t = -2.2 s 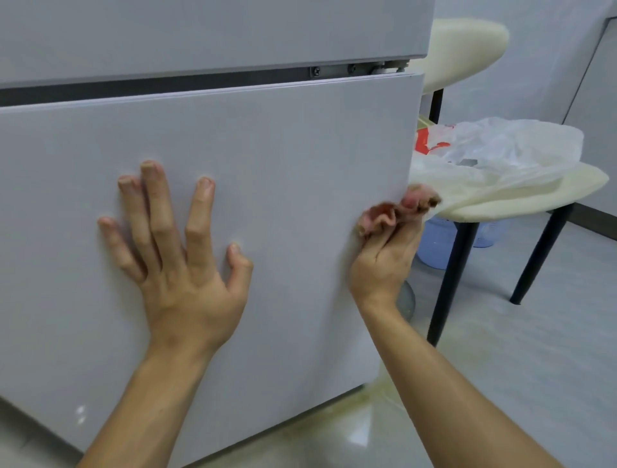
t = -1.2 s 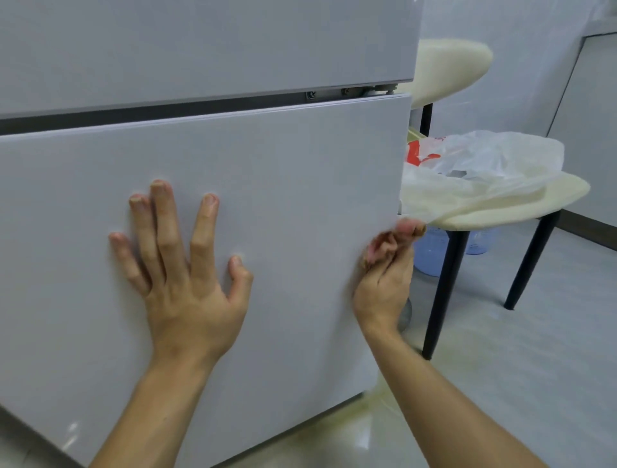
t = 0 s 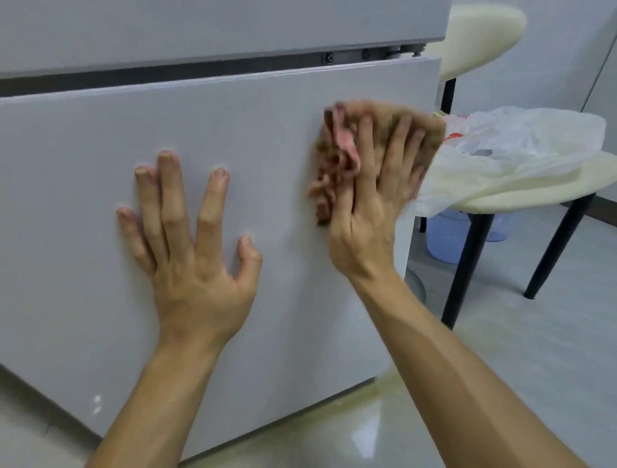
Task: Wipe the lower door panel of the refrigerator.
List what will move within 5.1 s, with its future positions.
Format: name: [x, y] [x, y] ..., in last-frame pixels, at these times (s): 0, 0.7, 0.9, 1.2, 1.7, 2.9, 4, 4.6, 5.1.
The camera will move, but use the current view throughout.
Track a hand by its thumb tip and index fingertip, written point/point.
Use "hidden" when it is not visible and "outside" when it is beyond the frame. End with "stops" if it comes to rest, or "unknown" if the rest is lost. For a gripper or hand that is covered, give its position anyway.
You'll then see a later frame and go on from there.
pink patterned cleaning cloth: [374, 154] [338, 284] [337, 238] [321, 150] [285, 280] [218, 164] [146, 310] [29, 164] [105, 349]
left hand: [236, 231]/[204, 167] [225, 236]/[203, 170] [216, 239]/[190, 176] [180, 242]/[146, 186] [171, 251]/[135, 196] [77, 298]/[26, 250] [3, 320]/outside outside outside
right hand: [350, 165]/[373, 118] [317, 302]/[327, 266] [309, 252]/[321, 207] [280, 163]/[310, 118] [260, 299]/[257, 260] [173, 174]/[192, 127] [138, 336]/[98, 309] [35, 196]/[6, 118] [130, 365]/[54, 346]

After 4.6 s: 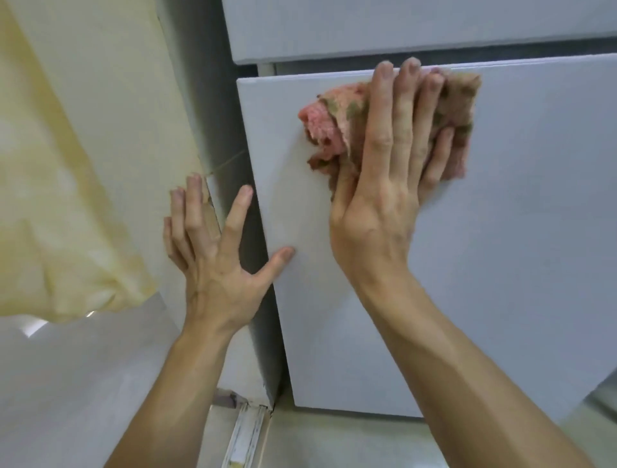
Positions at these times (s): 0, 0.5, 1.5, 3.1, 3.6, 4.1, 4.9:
pink patterned cleaning cloth: [386, 125] [330, 291] [343, 312] [482, 322] [566, 161] [553, 275] [585, 295]
left hand: [288, 241]/[245, 185] [224, 229]/[189, 182] [225, 239]/[188, 185] [331, 255]/[319, 205] [339, 259]/[322, 204] [393, 257]/[380, 205] [433, 258]/[435, 209]
right hand: [369, 152]/[399, 84] [340, 312]/[302, 276] [362, 333]/[317, 309] [481, 331]/[453, 306] [609, 111]/[615, 67] [529, 291]/[535, 252] [554, 306]/[580, 264]

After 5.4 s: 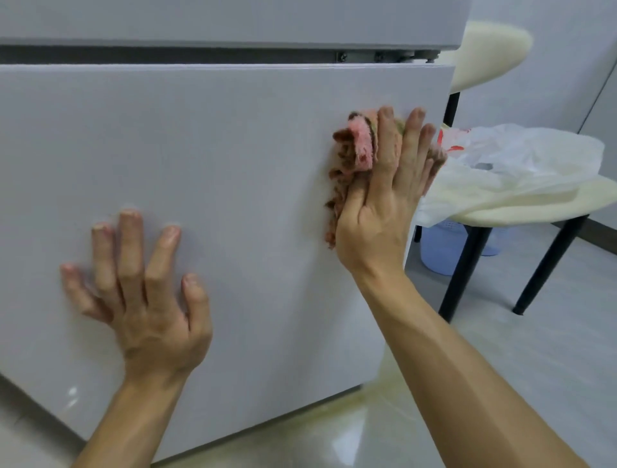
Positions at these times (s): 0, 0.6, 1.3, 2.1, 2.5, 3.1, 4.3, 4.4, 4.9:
pink patterned cleaning cloth: [374, 159] [397, 158] [384, 278] [210, 322] [203, 374] [120, 325] [152, 283] [138, 281] [151, 244]
left hand: [184, 269]/[163, 226] [185, 270]/[161, 226] [190, 280]/[167, 231] [165, 354]/[183, 328] [157, 344]/[186, 325] [78, 275]/[102, 249] [72, 269]/[72, 254] [65, 255]/[73, 240] outside
right hand: [372, 182]/[395, 127] [405, 167]/[440, 116] [396, 272]/[417, 241] [215, 200]/[252, 232] [181, 193]/[197, 241] [174, 237]/[176, 303] [200, 226]/[208, 224] [181, 231]/[203, 210] [104, 282]/[106, 221]

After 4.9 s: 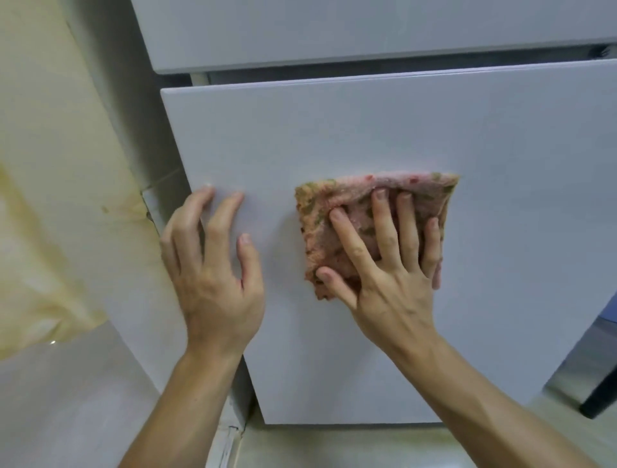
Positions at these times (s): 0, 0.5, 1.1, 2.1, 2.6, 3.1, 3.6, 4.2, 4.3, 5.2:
pink patterned cleaning cloth: [371, 230] [290, 251] [228, 154] [314, 233] [394, 190] [386, 317] [484, 155] [526, 208] [604, 114] outside
left hand: [236, 234]/[227, 199] [178, 241]/[145, 194] [156, 251]/[121, 204] [165, 258]/[130, 208] [278, 278]/[259, 229] [315, 270]/[296, 221] [323, 271]/[324, 205] [353, 266]/[362, 203] [353, 266]/[361, 199] [357, 268]/[370, 201]
right hand: [323, 257]/[344, 205] [270, 278]/[265, 237] [176, 186]/[198, 125] [295, 269]/[290, 226] [365, 221]/[389, 163] [385, 335]/[372, 304] [442, 199]/[472, 146] [475, 246]/[524, 186] [526, 166]/[611, 98] [608, 154]/outside

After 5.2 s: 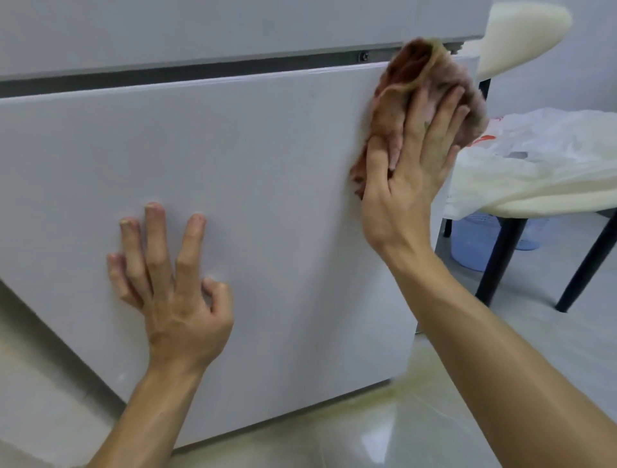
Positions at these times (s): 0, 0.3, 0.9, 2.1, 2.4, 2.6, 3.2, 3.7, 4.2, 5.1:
pink patterned cleaning cloth: [422, 106] [426, 119] [437, 206] [410, 90] [189, 172] [151, 279] [352, 220] [167, 332] [321, 325] [185, 378]
left hand: [201, 277]/[187, 210] [204, 278]/[195, 215] [212, 273]/[194, 213] [164, 262]/[134, 212] [115, 270]/[69, 223] [73, 292]/[28, 241] [112, 308]/[69, 266] [95, 343]/[56, 305] [145, 356]/[104, 320] [139, 372]/[98, 342]
right hand: [380, 145]/[431, 93] [400, 142]/[444, 114] [424, 202]/[456, 182] [358, 100]/[405, 55] [141, 204]/[138, 147] [113, 322]/[91, 280] [324, 252]/[330, 209] [169, 356]/[158, 324] [304, 349]/[303, 321] [166, 412]/[151, 382]

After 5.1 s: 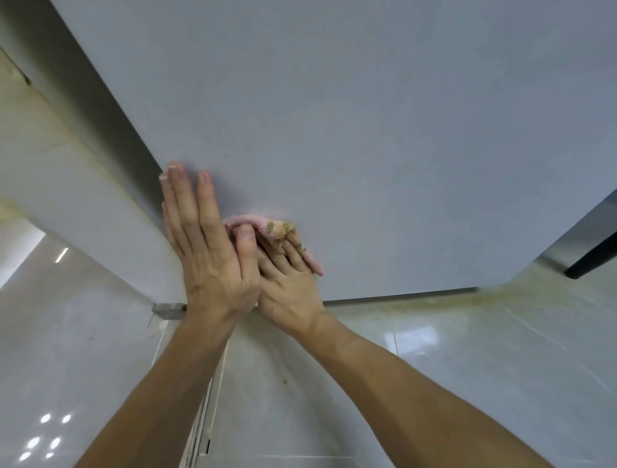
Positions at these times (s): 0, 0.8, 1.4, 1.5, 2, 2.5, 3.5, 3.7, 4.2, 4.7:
pink patterned cleaning cloth: [275, 241] [510, 220] [316, 284] [329, 284] [549, 231] [376, 294] [395, 273] [339, 282] [306, 298] [299, 291]
left hand: [238, 218]/[193, 173] [281, 230]/[240, 188] [242, 248]/[203, 208] [244, 248]/[207, 206] [275, 240]/[233, 198] [264, 251]/[226, 207] [260, 239]/[214, 201] [239, 250]/[194, 212] [235, 255]/[199, 215] [206, 255]/[168, 219]
right hand: [255, 270]/[242, 237] [471, 244]/[511, 209] [299, 291]/[335, 264] [326, 300]/[344, 264] [558, 232]/[561, 220] [379, 290]/[364, 283] [363, 265]/[410, 271] [300, 278]/[353, 278] [308, 325]/[301, 291] [277, 315]/[282, 282]

